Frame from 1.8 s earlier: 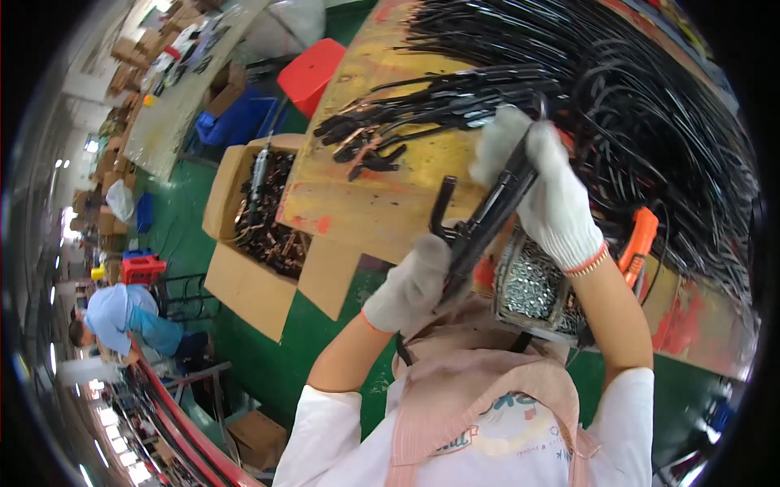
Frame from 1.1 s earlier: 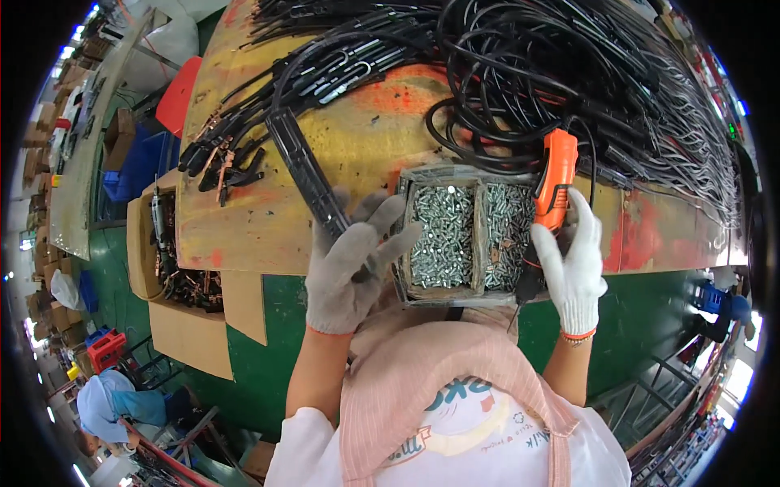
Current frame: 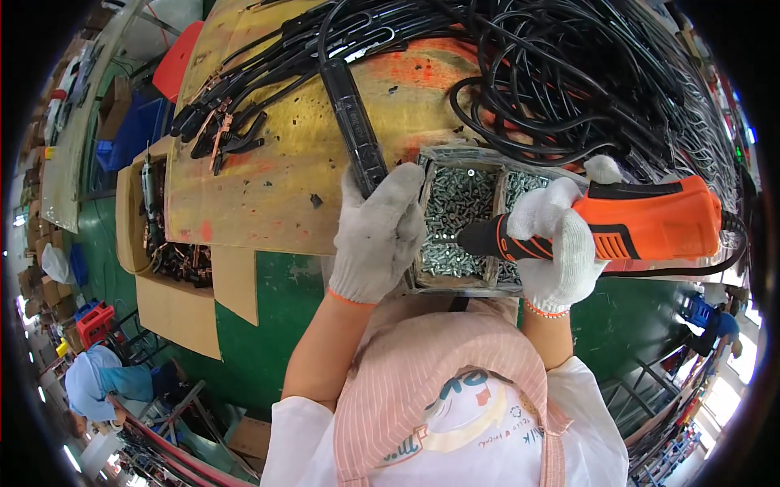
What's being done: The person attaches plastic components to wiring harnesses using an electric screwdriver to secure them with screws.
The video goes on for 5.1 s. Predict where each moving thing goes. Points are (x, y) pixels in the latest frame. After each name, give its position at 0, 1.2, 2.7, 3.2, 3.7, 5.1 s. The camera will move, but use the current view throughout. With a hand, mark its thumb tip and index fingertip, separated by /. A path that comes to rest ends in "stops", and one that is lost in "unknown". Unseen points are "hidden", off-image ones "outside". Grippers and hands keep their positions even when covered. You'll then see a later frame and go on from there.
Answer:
orange and black electric screwdriver: (603, 226) (631, 210) (667, 237) (651, 232) (679, 207) (629, 155)
black electrode holder with cable: (364, 156) (384, 148) (380, 143) (381, 140) (377, 131) (384, 130)
left hand: (409, 172)/(393, 151) (347, 168)/(438, 199) (360, 167)/(420, 162) (368, 171)/(409, 148) (455, 185)/(408, 154) (460, 186)/(421, 156)
right hand: (555, 219)/(591, 149) (661, 194)/(669, 159) (641, 195)/(672, 173) (612, 191)/(649, 161) (717, 194)/(724, 171) (655, 119)/(661, 90)

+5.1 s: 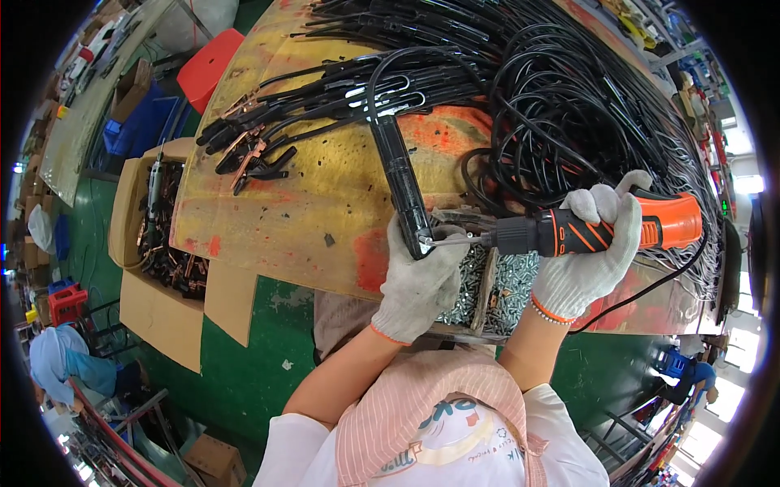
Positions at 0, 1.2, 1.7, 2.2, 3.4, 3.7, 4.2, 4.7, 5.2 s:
orange and black electric screwdriver: (606, 229) (586, 260) (662, 293) (653, 357) (546, 260) (550, 268) stops
black electrode holder with cable: (403, 187) (419, 191) (408, 185) (657, 129) hidden hidden hidden hidden hidden
black electrode holder with cable: hidden hidden hidden hidden hidden hidden (382, 107) (323, 106) (352, 147)
left hand: (462, 246)/(429, 215) (457, 244)/(421, 212) (451, 239)/(420, 210) (679, 185)/(670, 170) (268, 200)/(265, 180) (261, 196)/(270, 180) (281, 170)/(278, 159) (260, 146)/(249, 134) (316, 177)/(303, 157)
right hand: (631, 202)/(641, 176) (641, 260)/(647, 191) (587, 240)/(628, 200) (649, 344)/(656, 333) (537, 240)/(568, 204) (458, 91)/(441, 63) (445, 96)/(437, 68) (399, 97)/(382, 69) (402, 157)/(389, 114)

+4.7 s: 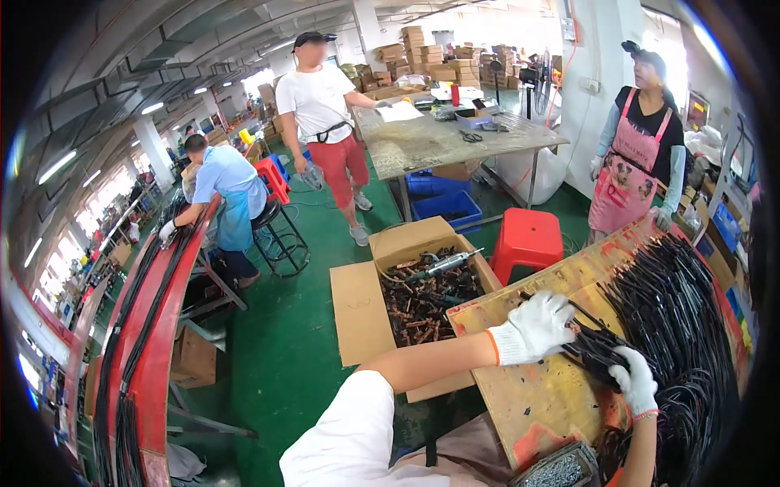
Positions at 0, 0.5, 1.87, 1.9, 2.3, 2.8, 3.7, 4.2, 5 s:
black electrode holder with cable: (590, 351) (586, 381) (559, 379) (558, 378) (558, 386) (561, 407) (551, 426) (578, 418) (584, 430)
left hand: (563, 344)/(566, 335) (566, 380)/(568, 366) (433, 412)/(427, 394) (432, 411)/(427, 393) (487, 399)/(485, 375) (536, 409)/(543, 382) (550, 421)/(557, 403) (560, 412)/(575, 391) (585, 426)/(583, 414)
right hand: (613, 373)/(619, 353) (595, 403)/(608, 379) (569, 398)/(575, 374) (567, 396)/(574, 373) (564, 404)/(574, 385) (567, 425)/(578, 405) (564, 435)/(567, 417) (588, 433)/(593, 407) (579, 451)/(602, 427)

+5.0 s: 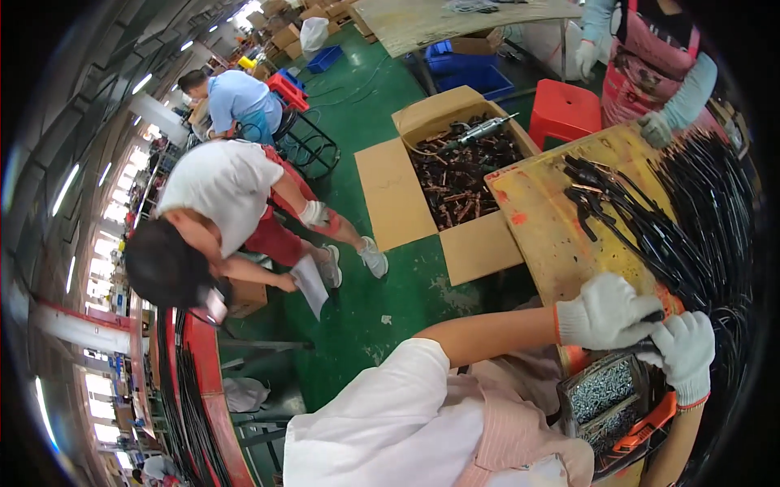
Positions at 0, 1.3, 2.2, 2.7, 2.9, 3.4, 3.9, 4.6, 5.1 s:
left hand: (648, 330)/(646, 312) (630, 335)/(645, 284) (635, 374)/(629, 340) (635, 376)/(631, 342) (637, 376)/(632, 342) (634, 376)/(628, 350) (632, 378)/(627, 338) (631, 379)/(626, 343) (629, 382)/(623, 348)
right hand: (637, 360)/(662, 336) (655, 334)/(672, 298) (628, 445)/(650, 441) (627, 441)/(650, 440) (625, 442)/(647, 442) (623, 442)/(646, 442) (625, 441)/(648, 440) (624, 443)/(646, 444) (622, 444)/(645, 446)

